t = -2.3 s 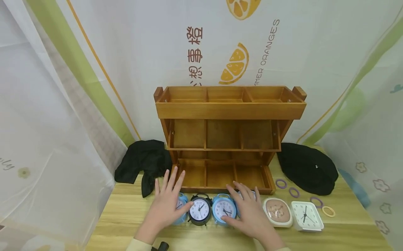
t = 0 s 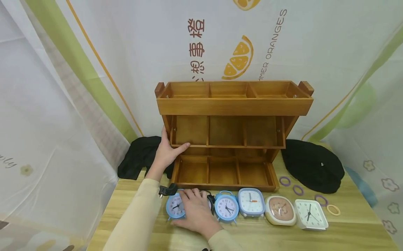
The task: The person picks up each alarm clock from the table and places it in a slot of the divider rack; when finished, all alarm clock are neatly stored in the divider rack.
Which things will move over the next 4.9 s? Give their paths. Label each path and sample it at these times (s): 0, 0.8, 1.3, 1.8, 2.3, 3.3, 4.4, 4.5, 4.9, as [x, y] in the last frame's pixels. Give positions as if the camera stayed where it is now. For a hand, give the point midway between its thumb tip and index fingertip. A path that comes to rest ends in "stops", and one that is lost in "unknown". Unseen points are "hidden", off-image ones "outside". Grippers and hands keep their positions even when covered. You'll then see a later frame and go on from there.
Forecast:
round blue alarm clock: [177, 206] [176, 207] [175, 210] [173, 207] [174, 198] [186, 178] [189, 168] stops
right hand: [174, 207] [175, 207] [174, 211] [172, 208] [175, 199] [186, 179] [189, 169] stops

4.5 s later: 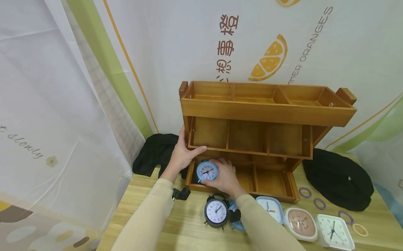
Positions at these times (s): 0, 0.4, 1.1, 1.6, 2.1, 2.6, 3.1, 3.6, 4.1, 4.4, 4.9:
right hand: [205, 172] [204, 174] [206, 174] [206, 174] [206, 174] [210, 183] [213, 197] [214, 211] [215, 214] stops

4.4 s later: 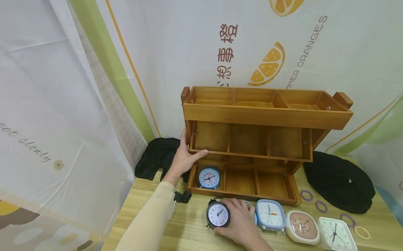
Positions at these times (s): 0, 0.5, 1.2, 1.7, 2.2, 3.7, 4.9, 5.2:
round black alarm clock: [218, 215] [218, 215] [219, 213] [223, 205] [228, 199] [240, 182] stops
right hand: [217, 217] [216, 217] [217, 214] [220, 208] [226, 199] [239, 183] stops

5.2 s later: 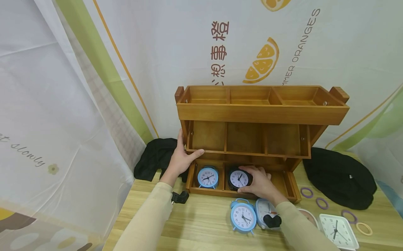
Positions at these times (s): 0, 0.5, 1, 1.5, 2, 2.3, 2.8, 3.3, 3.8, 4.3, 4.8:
round light blue alarm clock: [243, 217] [243, 217] [243, 217] [243, 217] [243, 217] [243, 217] [243, 217] [243, 218] [245, 219] [247, 216] [252, 206]
right hand: [239, 180] [240, 181] [241, 180] [243, 185] [241, 198] [240, 208] [240, 219] [240, 219] [241, 221] [243, 218] [249, 208]

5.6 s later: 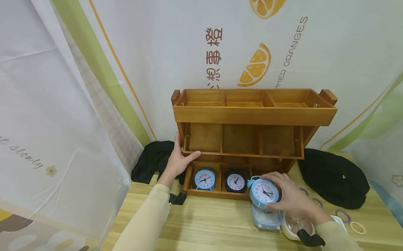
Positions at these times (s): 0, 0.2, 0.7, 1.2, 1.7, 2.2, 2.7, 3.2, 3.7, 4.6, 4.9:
round light blue alarm clock: [264, 192] [266, 190] [267, 183] stops
right hand: [263, 193] [264, 190] [266, 184] [267, 183] [266, 183] [266, 184] [267, 185] [264, 203] [260, 218] [262, 221] [261, 216]

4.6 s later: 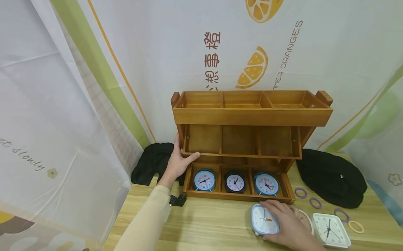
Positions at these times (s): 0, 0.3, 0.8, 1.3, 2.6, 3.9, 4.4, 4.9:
square pale blue alarm clock: [265, 219] [264, 213] [256, 191] [245, 169] [213, 139] [204, 139] stops
right hand: [261, 221] [260, 216] [252, 193] [242, 171] [210, 140] [201, 138] [204, 140] [221, 154]

